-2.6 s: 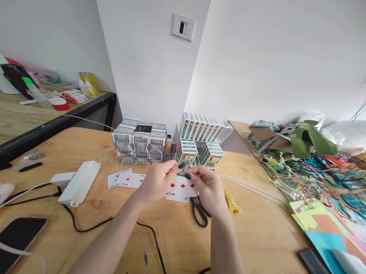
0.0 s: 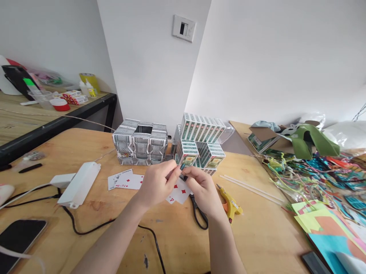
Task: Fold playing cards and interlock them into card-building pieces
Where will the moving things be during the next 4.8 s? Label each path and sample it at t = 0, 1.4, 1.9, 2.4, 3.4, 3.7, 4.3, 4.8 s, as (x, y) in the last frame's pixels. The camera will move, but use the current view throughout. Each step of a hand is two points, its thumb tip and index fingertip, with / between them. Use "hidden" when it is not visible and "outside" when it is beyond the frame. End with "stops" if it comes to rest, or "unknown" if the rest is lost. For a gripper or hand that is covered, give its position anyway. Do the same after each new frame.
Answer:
interlocked playing cards with three of diamonds: (180, 189) (188, 181) (188, 172) (186, 176) (184, 176) (188, 174) (189, 173) (184, 168)
left hand: (178, 168)/(169, 180) (181, 177)/(192, 177) (180, 169)/(185, 159) (180, 168)/(183, 168) (181, 162)/(184, 158) (180, 168)/(184, 156) (181, 168)/(184, 160) (179, 163)/(180, 160)
right hand: (187, 182)/(180, 180) (196, 168)/(195, 166) (193, 168)/(194, 170) (189, 171)/(192, 174) (190, 170)/(191, 174) (194, 169)/(195, 173) (194, 168)/(196, 171) (191, 168)/(190, 170)

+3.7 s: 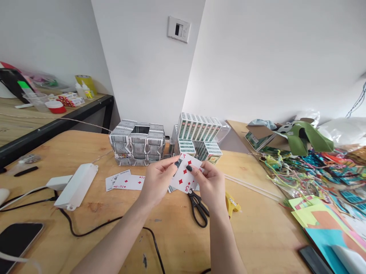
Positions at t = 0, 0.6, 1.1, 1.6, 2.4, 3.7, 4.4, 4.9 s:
interlocked playing cards with three of diamonds: (185, 173) (186, 172) (181, 167) (184, 166) (183, 166) (180, 169) (178, 167) (183, 165)
left hand: (176, 167)/(181, 155) (178, 167)/(181, 159) (176, 162)/(177, 159) (176, 170)/(177, 168) (175, 171)/(176, 170) (174, 169)/(168, 177) (172, 166)/(161, 174) (176, 169)/(171, 179)
right hand: (190, 167)/(191, 171) (191, 166)/(192, 170) (187, 167)/(187, 169) (189, 166)/(194, 170) (190, 164)/(191, 168) (186, 167)/(190, 172) (187, 167)/(181, 166) (192, 168)/(185, 174)

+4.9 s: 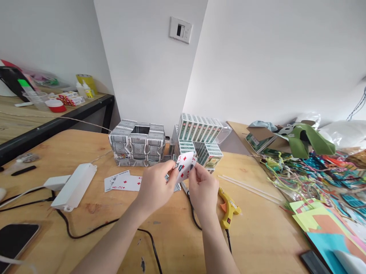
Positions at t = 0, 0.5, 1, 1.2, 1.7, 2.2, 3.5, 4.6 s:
interlocked playing cards with three of diamonds: (183, 167) (185, 169) (186, 170) (187, 171) (186, 174) (175, 208) (160, 255) (163, 205)
left hand: (177, 170)/(171, 181) (177, 172)/(173, 181) (179, 174)/(172, 184) (180, 175)/(172, 185) (178, 175)/(173, 187) (169, 206)/(159, 219) (155, 253)/(145, 273) (157, 202)/(152, 212)
right hand: (193, 170)/(186, 175) (194, 168)/(191, 158) (195, 168)/(190, 166) (197, 167)/(193, 171) (199, 172)/(196, 168) (194, 201)/(185, 214) (176, 248)/(155, 255) (165, 204)/(160, 206)

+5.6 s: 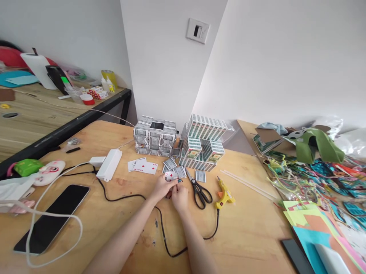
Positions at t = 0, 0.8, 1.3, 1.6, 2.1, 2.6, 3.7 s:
interlocked playing cards with three of diamonds: (171, 178) (170, 180) (172, 182) (177, 185) (177, 180) (177, 183) (179, 186)
left hand: (179, 182)/(175, 180) (177, 178)/(177, 178) (174, 176)/(174, 178) (175, 180)/(175, 178) (171, 177)/(172, 176) (174, 178)/(175, 180) (175, 181)/(175, 183)
right hand: (173, 185)/(171, 192) (174, 185)/(171, 188) (179, 182)/(177, 182) (185, 182)/(183, 182) (180, 184)/(178, 183) (183, 183)/(178, 184) (184, 183)/(181, 186)

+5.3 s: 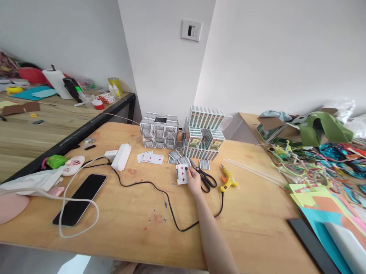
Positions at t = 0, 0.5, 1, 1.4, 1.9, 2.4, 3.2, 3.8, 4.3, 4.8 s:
right hand: (187, 170)/(185, 175) (187, 170)/(186, 175) (187, 169)/(185, 170) (189, 168)/(189, 172) (187, 168)/(187, 171) (184, 170)/(183, 167) (189, 168)/(188, 165) (187, 169)/(189, 162) stops

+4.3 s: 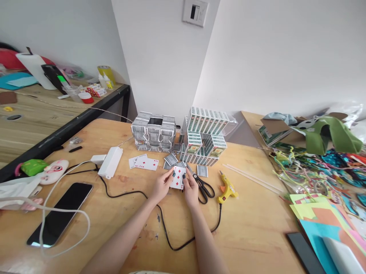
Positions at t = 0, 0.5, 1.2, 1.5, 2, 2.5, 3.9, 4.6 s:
interlocked playing cards with three of diamonds: (178, 177) (178, 178) (176, 181) (176, 181) (177, 183) (177, 183) (174, 185) (174, 186)
left hand: (173, 177)/(174, 168) (174, 177)/(174, 168) (172, 176)/(175, 173) (172, 176)/(177, 174) (172, 179)/(177, 173) (173, 178)/(174, 175) (171, 178)/(174, 175) (171, 179)/(173, 179)
right hand: (184, 178)/(186, 169) (184, 179)/(186, 169) (181, 179)/(178, 173) (182, 179)/(178, 175) (182, 179)/(177, 178) (182, 180)/(178, 178) (181, 179)/(180, 179) (181, 180)/(180, 180)

